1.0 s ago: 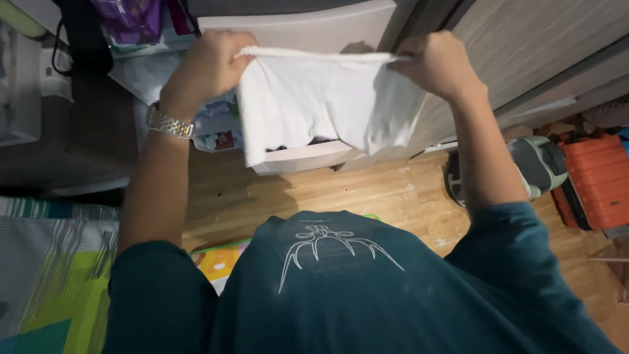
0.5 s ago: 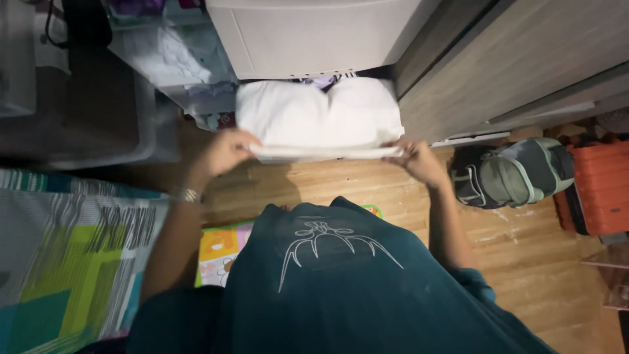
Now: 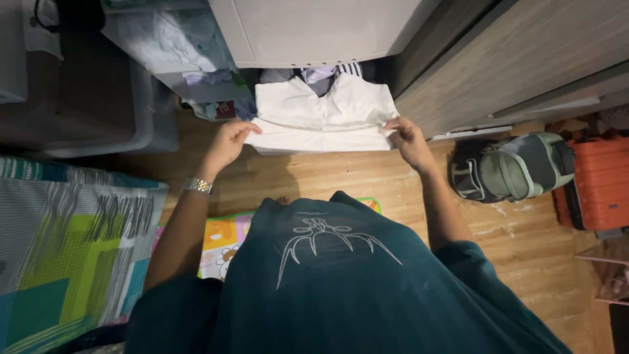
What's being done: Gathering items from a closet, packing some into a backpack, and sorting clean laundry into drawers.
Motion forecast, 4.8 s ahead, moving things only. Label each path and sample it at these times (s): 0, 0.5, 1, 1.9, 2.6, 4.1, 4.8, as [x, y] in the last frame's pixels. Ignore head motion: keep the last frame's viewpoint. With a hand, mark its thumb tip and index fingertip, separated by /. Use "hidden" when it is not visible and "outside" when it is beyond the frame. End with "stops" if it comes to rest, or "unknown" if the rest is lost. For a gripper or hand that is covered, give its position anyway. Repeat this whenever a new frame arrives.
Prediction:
white shorts: [322, 118] [325, 118] [322, 118] [322, 123] [323, 129] [350, 94] [331, 107]
left hand: [251, 130]/[258, 127] [254, 142]/[257, 135] [250, 131]/[242, 136] [254, 127]/[245, 134] [301, 132]/[298, 127] [316, 132]/[314, 100] [333, 113]/[332, 96]
right hand: [390, 133]/[388, 126] [385, 154]/[382, 134] [386, 123]/[392, 126] [384, 127]/[386, 124] [338, 141]/[337, 125] [348, 104]/[354, 94] [336, 122]/[339, 106]

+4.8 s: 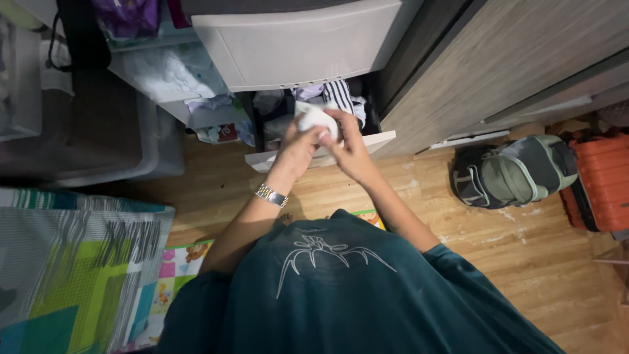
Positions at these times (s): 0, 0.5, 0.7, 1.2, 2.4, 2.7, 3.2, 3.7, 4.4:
white shorts: [317, 121] [323, 124] [314, 124] [319, 130] [328, 130] [325, 140] [322, 140] [322, 153] [275, 134]
left hand: [321, 126]/[319, 111] [323, 132]/[315, 112] [307, 126]/[302, 110] [318, 122]/[323, 117] [326, 132]/[327, 123] [308, 124]/[315, 123] [316, 136]/[323, 126] [300, 142]/[305, 140] [311, 162]/[297, 147]
right hand: [323, 135]/[325, 119] [343, 119]/[335, 117] [340, 117]/[332, 116] [333, 127]/[326, 121] [335, 128]/[326, 125] [338, 130]/[326, 126] [335, 125]/[330, 130] [336, 129]/[319, 125] [351, 148]/[385, 142]

